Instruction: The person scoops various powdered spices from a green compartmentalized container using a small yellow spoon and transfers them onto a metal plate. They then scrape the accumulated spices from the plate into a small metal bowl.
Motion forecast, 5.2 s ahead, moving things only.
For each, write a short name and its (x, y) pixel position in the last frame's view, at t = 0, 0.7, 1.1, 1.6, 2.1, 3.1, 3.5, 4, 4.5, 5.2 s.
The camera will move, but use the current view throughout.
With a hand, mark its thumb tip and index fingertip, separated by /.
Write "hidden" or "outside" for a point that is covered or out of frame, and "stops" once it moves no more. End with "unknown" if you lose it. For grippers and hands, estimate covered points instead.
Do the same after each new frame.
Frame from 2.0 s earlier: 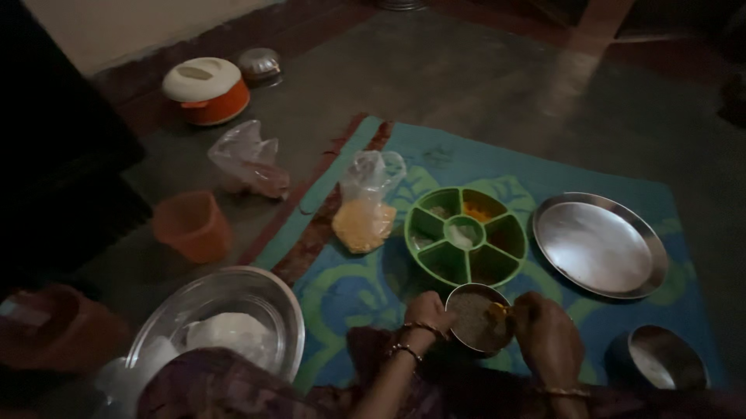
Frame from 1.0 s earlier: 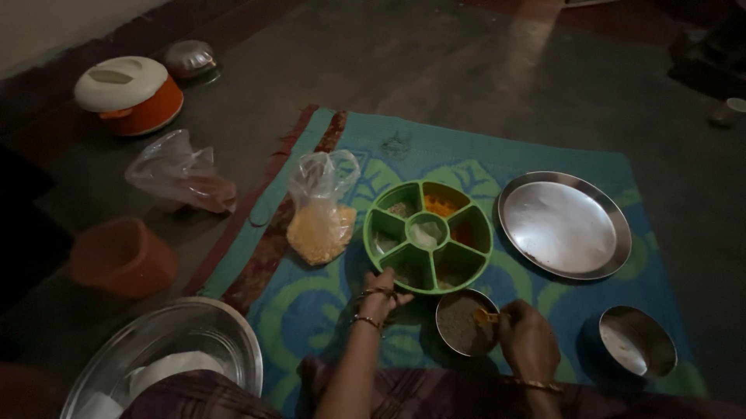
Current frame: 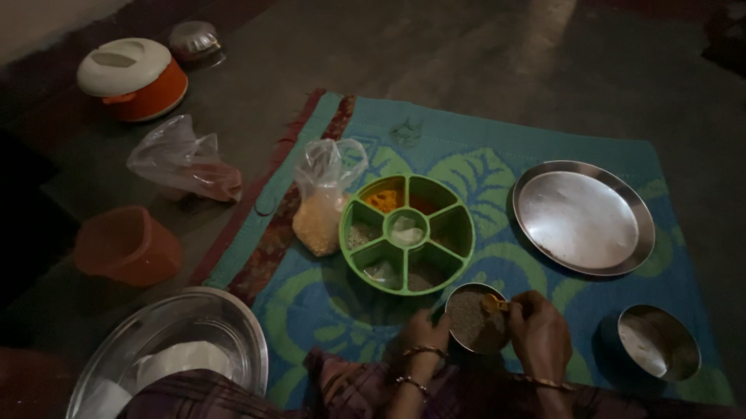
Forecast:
small steel bowl of brown spice: (478, 318) (488, 282) (482, 276) (496, 275) stops
small yellow spoon: (495, 304) (507, 273) (497, 268) (505, 278) (505, 273) (498, 281) (505, 281) (498, 266) (456, 251) (468, 248)
left hand: (447, 314)/(435, 311) (468, 291)/(460, 282) (463, 291)/(448, 288) (402, 282)/(382, 294) (427, 278)/(424, 282) (484, 323)/(485, 311) (427, 247)/(402, 216) (422, 251)/(394, 221) stops
right hand: (513, 303)/(515, 304) (515, 277)/(519, 277) (513, 281)/(513, 273) (513, 287)/(519, 283) (514, 282)/(520, 278) (512, 285)/(518, 286) (521, 291)/(522, 290) (515, 275)/(514, 275) (467, 260)/(471, 254) (490, 263)/(491, 255)

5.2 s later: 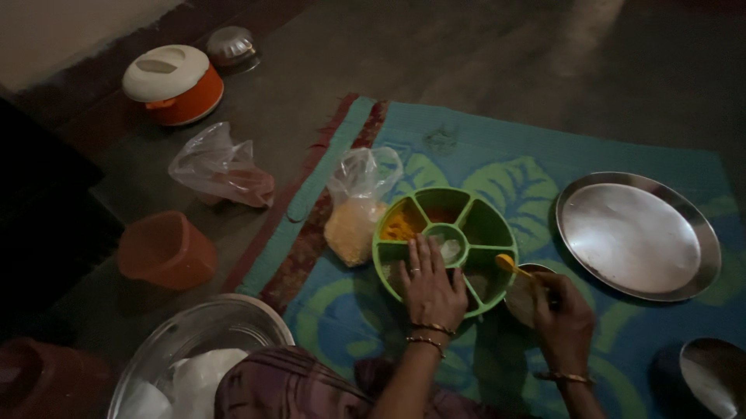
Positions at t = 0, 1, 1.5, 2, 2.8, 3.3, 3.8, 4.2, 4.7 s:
small yellow spoon: (511, 265) (533, 291) (540, 297) (559, 287) (502, 269) (522, 267) (540, 287) (533, 292) (539, 295)
right hand: (536, 283)/(537, 275) (547, 303)/(549, 298) (557, 305)/(559, 303) (576, 298)/(578, 298) (522, 286)/(524, 275) (548, 287)/(551, 281) (559, 302)/(562, 298) (549, 303)/(552, 301) (557, 304)/(560, 302)

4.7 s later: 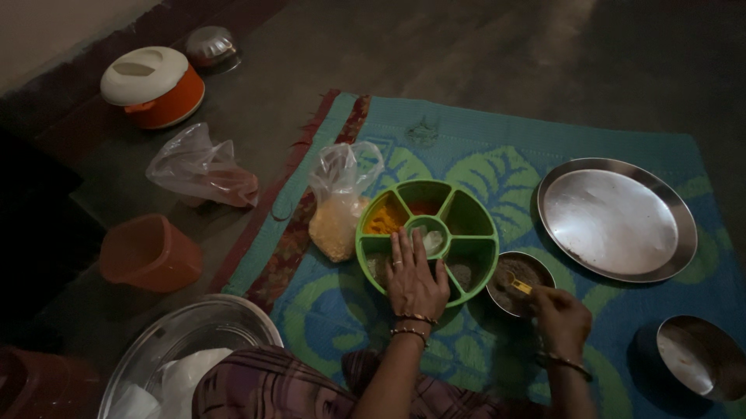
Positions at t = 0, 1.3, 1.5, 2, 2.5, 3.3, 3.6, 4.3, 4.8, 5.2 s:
small yellow spoon: (519, 284) (477, 263) (476, 262) (527, 259) (533, 269) (522, 282) (529, 279) (492, 267) (474, 263) (533, 266)
right hand: (537, 292)/(539, 291) (496, 279)/(498, 270) (496, 281)/(496, 269) (553, 272)/(555, 265) (540, 283)/(546, 284) (539, 289)/(543, 292) (544, 291)/(544, 293) (511, 279)/(510, 277) (493, 282)/(497, 275) (549, 278)/(553, 277)

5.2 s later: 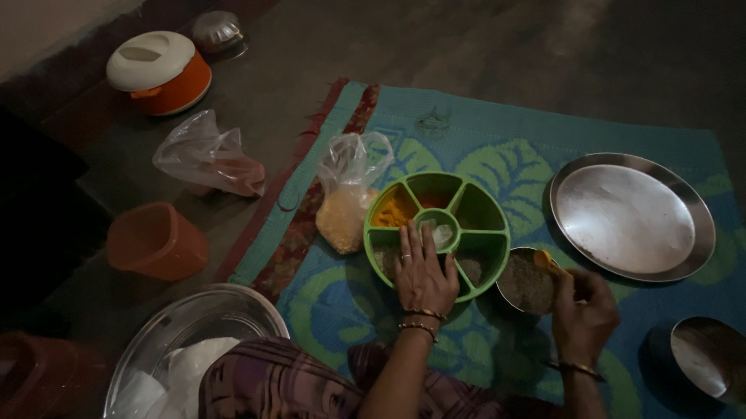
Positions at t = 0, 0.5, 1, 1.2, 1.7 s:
small yellow spoon: (547, 263) (522, 277) (526, 281) (532, 279) (540, 271)
right hand: (563, 276)/(567, 275) (541, 287)/(541, 283) (543, 287)/(549, 284) (549, 289)/(549, 286) (559, 283)/(559, 280)

